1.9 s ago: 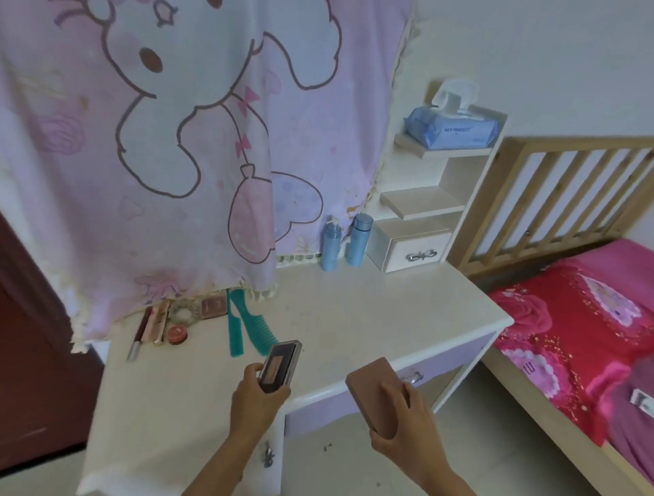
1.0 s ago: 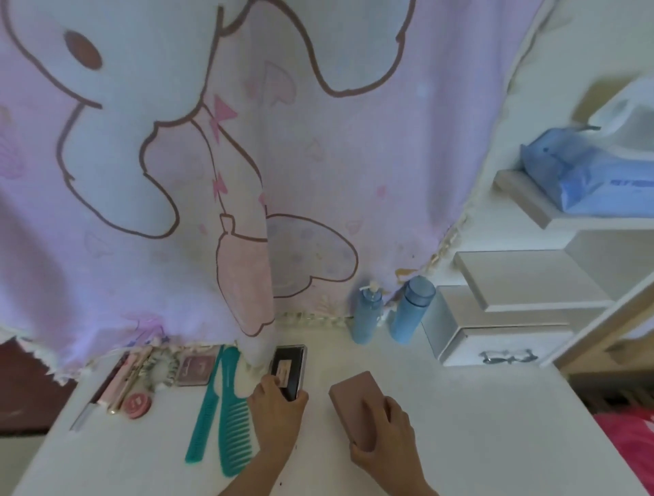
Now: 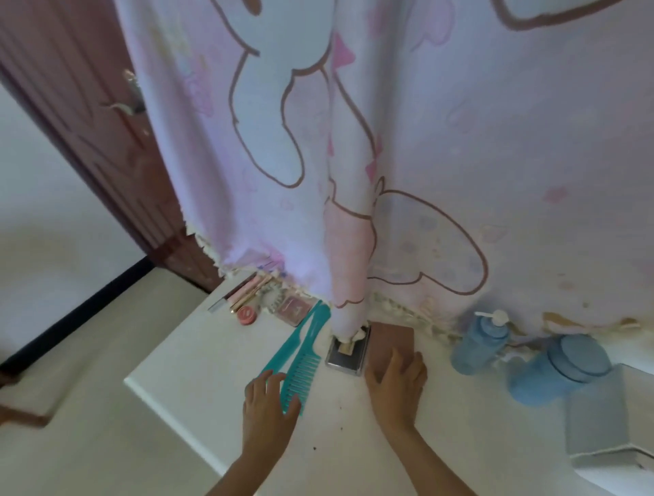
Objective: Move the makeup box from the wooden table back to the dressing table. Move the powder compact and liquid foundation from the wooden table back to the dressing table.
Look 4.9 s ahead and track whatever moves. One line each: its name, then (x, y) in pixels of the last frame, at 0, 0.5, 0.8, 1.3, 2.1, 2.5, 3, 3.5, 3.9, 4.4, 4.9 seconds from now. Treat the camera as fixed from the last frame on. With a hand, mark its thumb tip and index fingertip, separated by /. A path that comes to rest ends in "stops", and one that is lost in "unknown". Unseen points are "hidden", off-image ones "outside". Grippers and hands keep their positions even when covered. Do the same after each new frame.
left hand: (296, 391)/(282, 369) (241, 384)/(229, 362) (57, 424)/(40, 401) outside unknown
right hand: (368, 372)/(397, 355) (333, 378)/(349, 345) (203, 409)/(221, 367) outside outside outside outside outside outside outside outside

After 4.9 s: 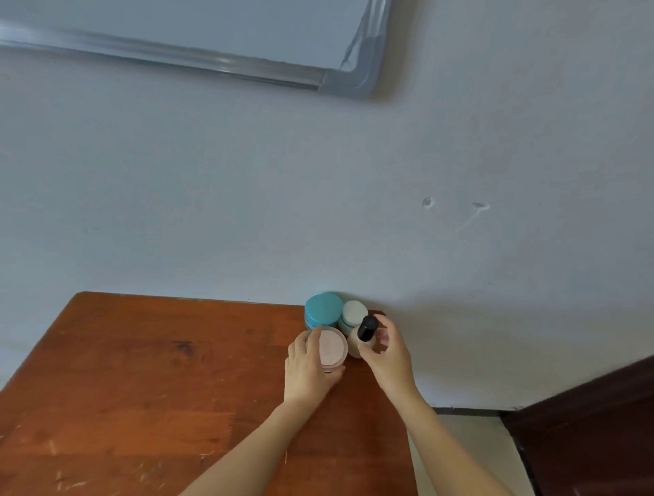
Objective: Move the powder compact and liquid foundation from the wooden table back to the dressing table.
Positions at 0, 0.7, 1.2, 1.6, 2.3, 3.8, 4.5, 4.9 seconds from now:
round pink powder compact: (329, 349) (308, 373) (332, 408) outside hidden hidden hidden hidden
liquid foundation bottle with black cap: (363, 336) (375, 350) (424, 426) outside hidden hidden hidden hidden
left hand: (342, 364)/(318, 324) (325, 389)/(297, 346) (349, 435)/(324, 377) outside/(360, 476) unknown
right hand: (358, 341)/(367, 317) (359, 358)/(367, 345) (403, 431)/(411, 421) outside unknown

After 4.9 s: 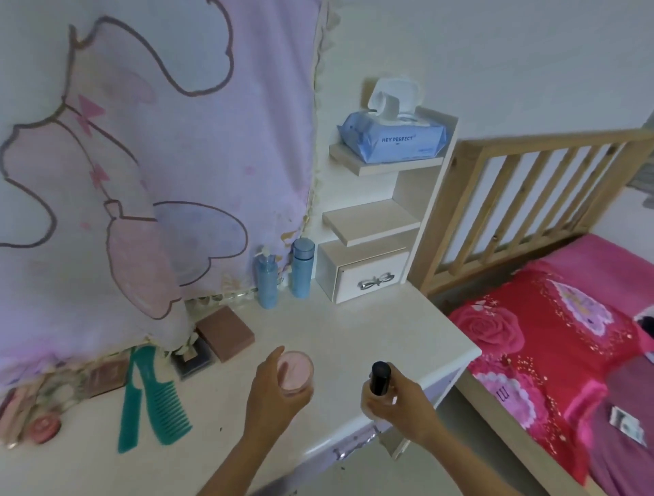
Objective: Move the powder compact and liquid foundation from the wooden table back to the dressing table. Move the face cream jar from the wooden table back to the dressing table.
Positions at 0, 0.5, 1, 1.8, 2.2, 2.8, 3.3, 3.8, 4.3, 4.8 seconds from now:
round pink powder compact: (294, 372) (289, 318) (268, 312) stops
liquid foundation bottle with black cap: (378, 389) (359, 332) (331, 302) (290, 289) stops
left hand: (314, 387)/(286, 348) (302, 329)/(279, 304) (279, 315)/(255, 301) (244, 359)/(216, 344) (258, 324)/(236, 307) (123, 465)/(56, 479) unknown
right hand: (370, 390)/(377, 388) (350, 339)/(355, 335) (323, 309)/(328, 305) (285, 296)/(288, 293) (295, 312)/(292, 301) (168, 409)/(144, 398) unknown

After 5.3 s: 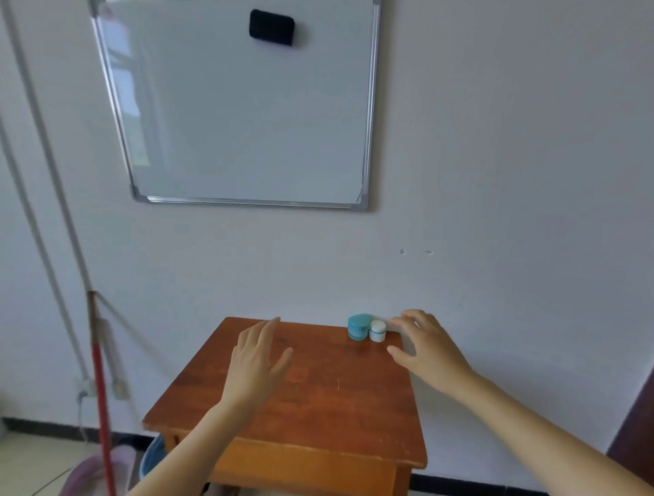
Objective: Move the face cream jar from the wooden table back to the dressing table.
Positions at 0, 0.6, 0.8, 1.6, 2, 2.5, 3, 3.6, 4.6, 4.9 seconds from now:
teal cream jar: (359, 326) (359, 326) (359, 326) (360, 327) (366, 332) (389, 379) outside hidden hidden hidden
small white cream jar: (377, 330) (377, 330) (377, 330) (376, 329) (397, 331) (421, 397) outside hidden hidden hidden
left hand: (289, 344)/(276, 312) (322, 334)/(313, 317) (338, 339)/(328, 324) (366, 333)/(353, 314) (373, 338)/(362, 319) (386, 390)/(401, 362) outside unknown
right hand: (386, 342)/(384, 315) (381, 342)/(381, 329) (381, 343)/(383, 332) (370, 331)/(375, 321) (389, 336)/(398, 322) (403, 398)/(425, 382) outside unknown

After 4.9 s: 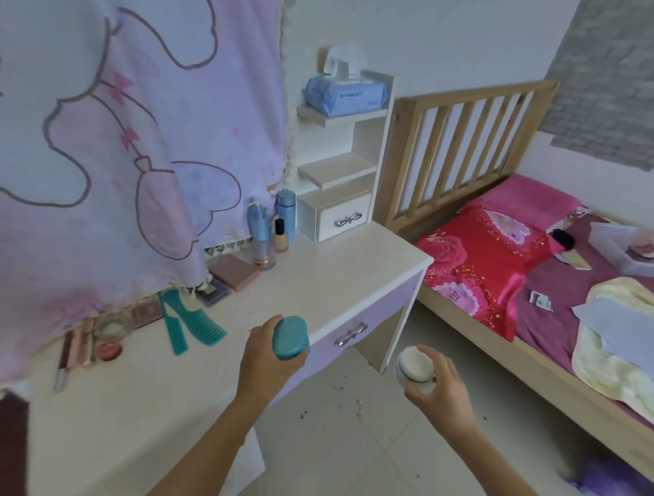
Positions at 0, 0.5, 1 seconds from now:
teal cream jar: (290, 337) (286, 290) (301, 262)
small white cream jar: (416, 368) (352, 294) (323, 258)
left hand: (309, 350)/(283, 314) (297, 297)/(276, 276) (312, 277)/(295, 258)
right hand: (403, 383)/(413, 351) (345, 303)/(351, 280) (320, 267)/(321, 250)

